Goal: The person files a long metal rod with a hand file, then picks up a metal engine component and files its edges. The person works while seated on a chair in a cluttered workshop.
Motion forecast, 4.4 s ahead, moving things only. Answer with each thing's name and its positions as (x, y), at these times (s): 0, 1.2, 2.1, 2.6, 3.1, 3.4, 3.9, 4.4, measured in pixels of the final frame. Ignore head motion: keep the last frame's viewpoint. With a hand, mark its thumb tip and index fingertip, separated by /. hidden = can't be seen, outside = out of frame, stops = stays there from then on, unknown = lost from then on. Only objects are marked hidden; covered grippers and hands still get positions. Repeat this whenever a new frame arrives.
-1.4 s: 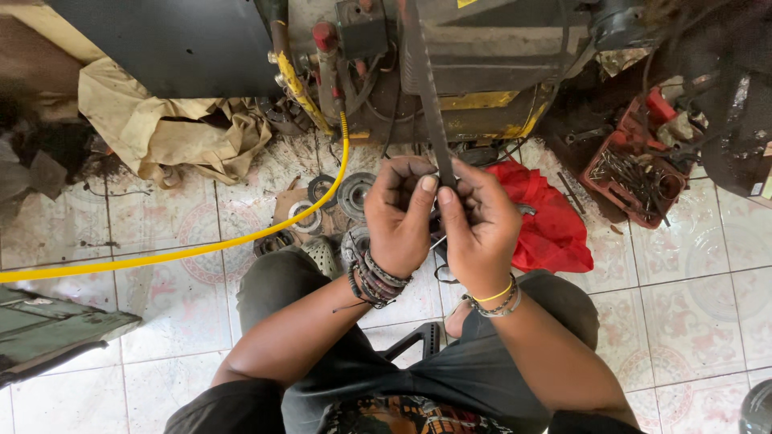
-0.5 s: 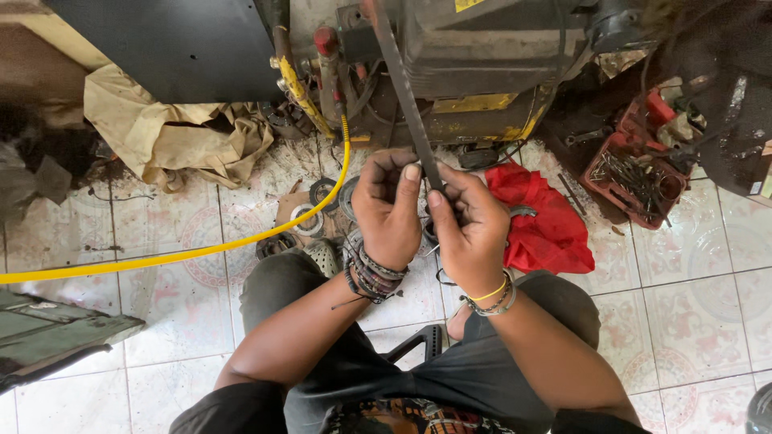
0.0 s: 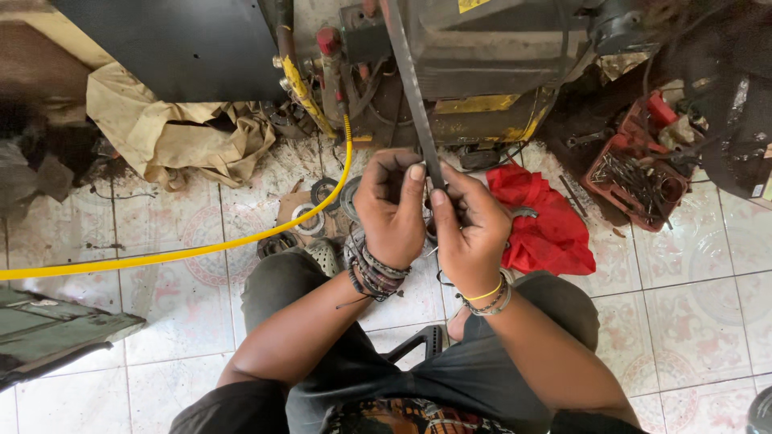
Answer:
hacksaw blade: (421, 123) (425, 121) (420, 127) (416, 128) (450, 122) (441, 133) (411, 163) (414, 160)
small metal screw: (422, 164) (431, 170) (422, 162) (417, 158) (383, 126) (399, 145) hidden hidden
left hand: (412, 165)/(412, 163) (423, 172)/(423, 169) (410, 165)/(413, 163) (404, 160)/(407, 155) (374, 134)/(384, 127) (392, 148)/(405, 148) (412, 162)/(425, 165) (414, 164)/(427, 164)
right hand: (440, 191)/(440, 169) (444, 183)/(445, 160) (440, 190)/(440, 167) (434, 191)/(437, 167) (463, 194)/(450, 167) (468, 202)/(448, 179) (458, 199)/(450, 176) (462, 199)/(452, 182)

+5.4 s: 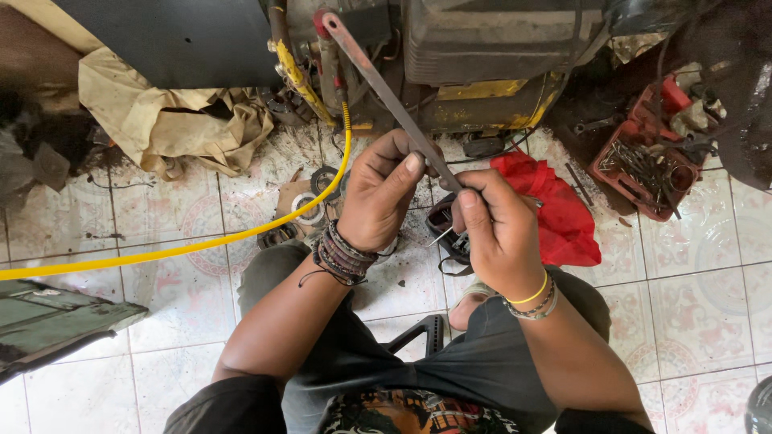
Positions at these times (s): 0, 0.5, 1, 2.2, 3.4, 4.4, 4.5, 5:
hacksaw blade: (417, 137) (416, 141) (414, 148) (415, 154) (420, 145) (416, 167) (416, 166) (427, 164)
small metal screw: hidden (402, 140) (392, 136) (394, 129) (407, 141) (389, 129) (389, 128) (400, 131)
left hand: (419, 156)/(429, 159) (401, 143)/(408, 144) (386, 136)/(395, 133) (388, 134)/(400, 130) (402, 143)/(411, 140) (381, 131)/(391, 128) (381, 132)/(391, 129) (392, 132)/(401, 133)
right hand: (470, 190)/(451, 192) (466, 187)/(448, 195) (459, 190)/(441, 202) (451, 220)/(432, 173) (448, 212)/(431, 155) (450, 226)/(424, 170) (448, 225)/(423, 169) (461, 220)/(432, 166)

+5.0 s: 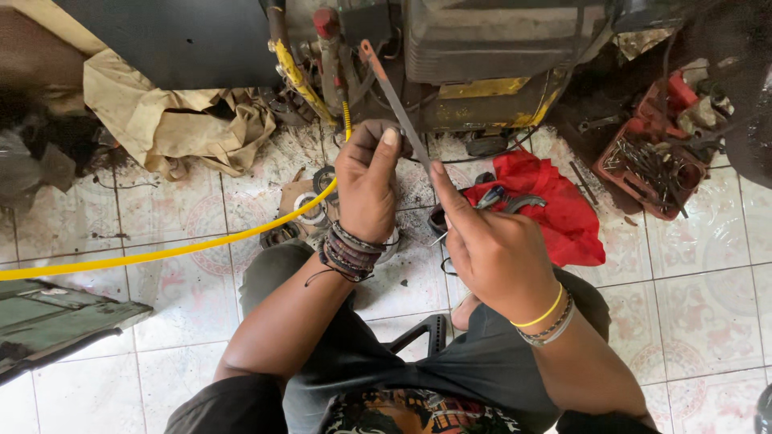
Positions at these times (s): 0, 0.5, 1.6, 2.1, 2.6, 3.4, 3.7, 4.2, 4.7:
hacksaw blade: (426, 163) (420, 161) (424, 151) (428, 137) (416, 139) (419, 138) (411, 145) (418, 174) (605, 140)
small metal screw: (399, 130) (395, 128) (409, 138) (399, 134) (407, 141) (412, 146) (403, 142) (383, 126) hidden
left hand: (390, 132)/(399, 132) (386, 131)/(397, 133) (400, 140)/(408, 140) (388, 133)/(397, 134) (391, 139)/(398, 143) (399, 147)/(406, 149) (394, 142)/(402, 144) (375, 125)/(386, 127) (391, 84)/(386, 115)
right hand: (460, 220)/(430, 165) (455, 217)/(422, 168) (449, 206)/(430, 156) (445, 205)/(440, 145) (435, 206)/(414, 157) (437, 201)/(421, 150) (436, 206)/(423, 158) (441, 220)/(422, 174) (603, 125)/(603, 96)

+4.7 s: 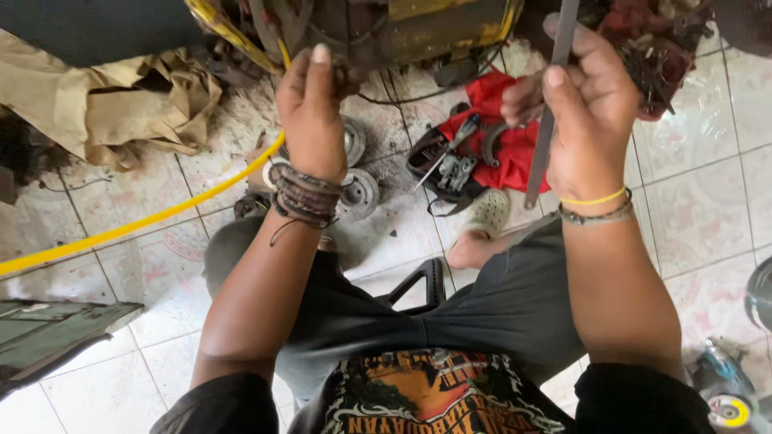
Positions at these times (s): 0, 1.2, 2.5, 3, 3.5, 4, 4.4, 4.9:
hacksaw blade: (554, 84) (496, 156) (501, 179) (503, 173) stops
grey metal carburetor: (455, 172) (455, 172) (462, 190) (459, 163) (404, 149) (396, 199) (374, 169) (384, 179)
blue-handled screwdriver: (450, 148) (450, 148) (479, 163) (518, 141) (482, 168) (475, 191) (491, 194) (464, 233)
left hand: (321, 50)/(323, 87) (436, 173)/(438, 169) (462, 212)/(429, 196) (450, 165)/(419, 152) (364, 135)/(397, 125) (362, 161)/(405, 166) (337, 136)/(377, 126) (356, 128)/(390, 123)
right hand: (549, 68)/(549, 37) (470, 154)/(472, 147) (496, 159)/(491, 150) (528, 156)/(535, 145) (453, 173)/(463, 182) (446, 184)/(449, 180) (473, 145)/(474, 146) (483, 139)/(496, 138)

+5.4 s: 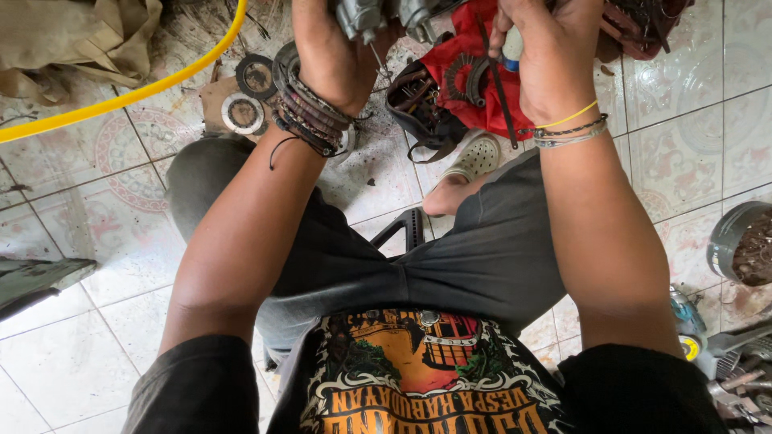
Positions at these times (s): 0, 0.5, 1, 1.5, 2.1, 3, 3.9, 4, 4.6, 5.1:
grey metal carburetor: (384, 14) (397, 23) (383, 19) (371, 62) (346, 84) (364, 92) (339, 111) (334, 111) (338, 109) (335, 99)
blue-handled screwdriver: (513, 42) (505, 16) (504, 3) (445, 48) (417, 98) (412, 100) (378, 125) (378, 127) (386, 132) (386, 132)
black tool pouch: (422, 107) (422, 107) (422, 107) (422, 107) (422, 107) (422, 107) (427, 114) (427, 114) (431, 101) (436, 97)
left hand: (392, 14)/outside outside outside (359, 44)/(376, 53) (332, 69)/(350, 74) (355, 80)/(368, 83) (326, 92)/(335, 103) (322, 91)/(331, 101) (326, 88)/(337, 100) (321, 77)/(337, 90)
right hand: outside/(513, 23) (460, 7)/(480, 4) (456, 2)/(464, 6) (442, 73)/(441, 70) (431, 112)/(426, 100) (419, 123)/(418, 121) (376, 150)/(387, 149) (376, 153)/(387, 152) (396, 124)/(395, 119) (435, 106)/(425, 104)

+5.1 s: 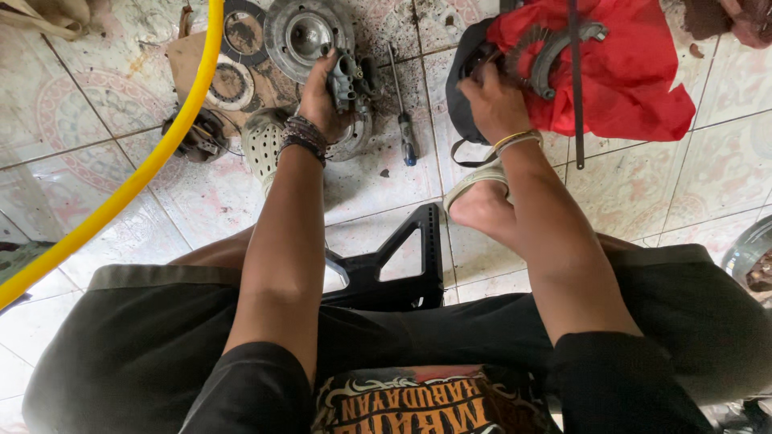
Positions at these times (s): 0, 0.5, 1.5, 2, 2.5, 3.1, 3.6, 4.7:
hacksaw blade: (577, 72) (577, 72) (577, 72) (577, 72) (636, 79) (643, 66) (637, 76) (640, 77)
grey metal carburetor: (351, 82) (351, 81) (411, 76) (414, 73) (419, 78) (422, 82) (412, 73) (393, 70)
black tool pouch: (479, 82) (495, 76) (484, 75) (492, 81) stops
red cloth bag: (597, 68) (597, 68) (597, 68) (619, 79) (615, 80) (599, 73) (593, 77) (610, 75)
curved grey metal bracket: (555, 48) (555, 48) (555, 48) (555, 48) (568, 50) (608, 57) (619, 57) (628, 54)
ribbed clutch plate ring: (532, 55) (532, 55) (532, 55) (532, 55) (532, 55) (532, 55) (532, 55) (571, 61)
left hand: (334, 52)/(354, 68) (331, 50)/(350, 66) (403, 47)/(415, 65) (403, 41)/(418, 57) (408, 47)/(420, 64) (410, 51)/(427, 68) (400, 41)/(421, 53) (377, 40)/(411, 49)
right hand: (476, 91)/(463, 86) (510, 84)/(499, 66) (432, 121)/(442, 116) (520, 85)/(528, 88) (561, 89)/(571, 89) (597, 95)/(619, 82) (581, 94)/(606, 93) (542, 84)/(572, 63)

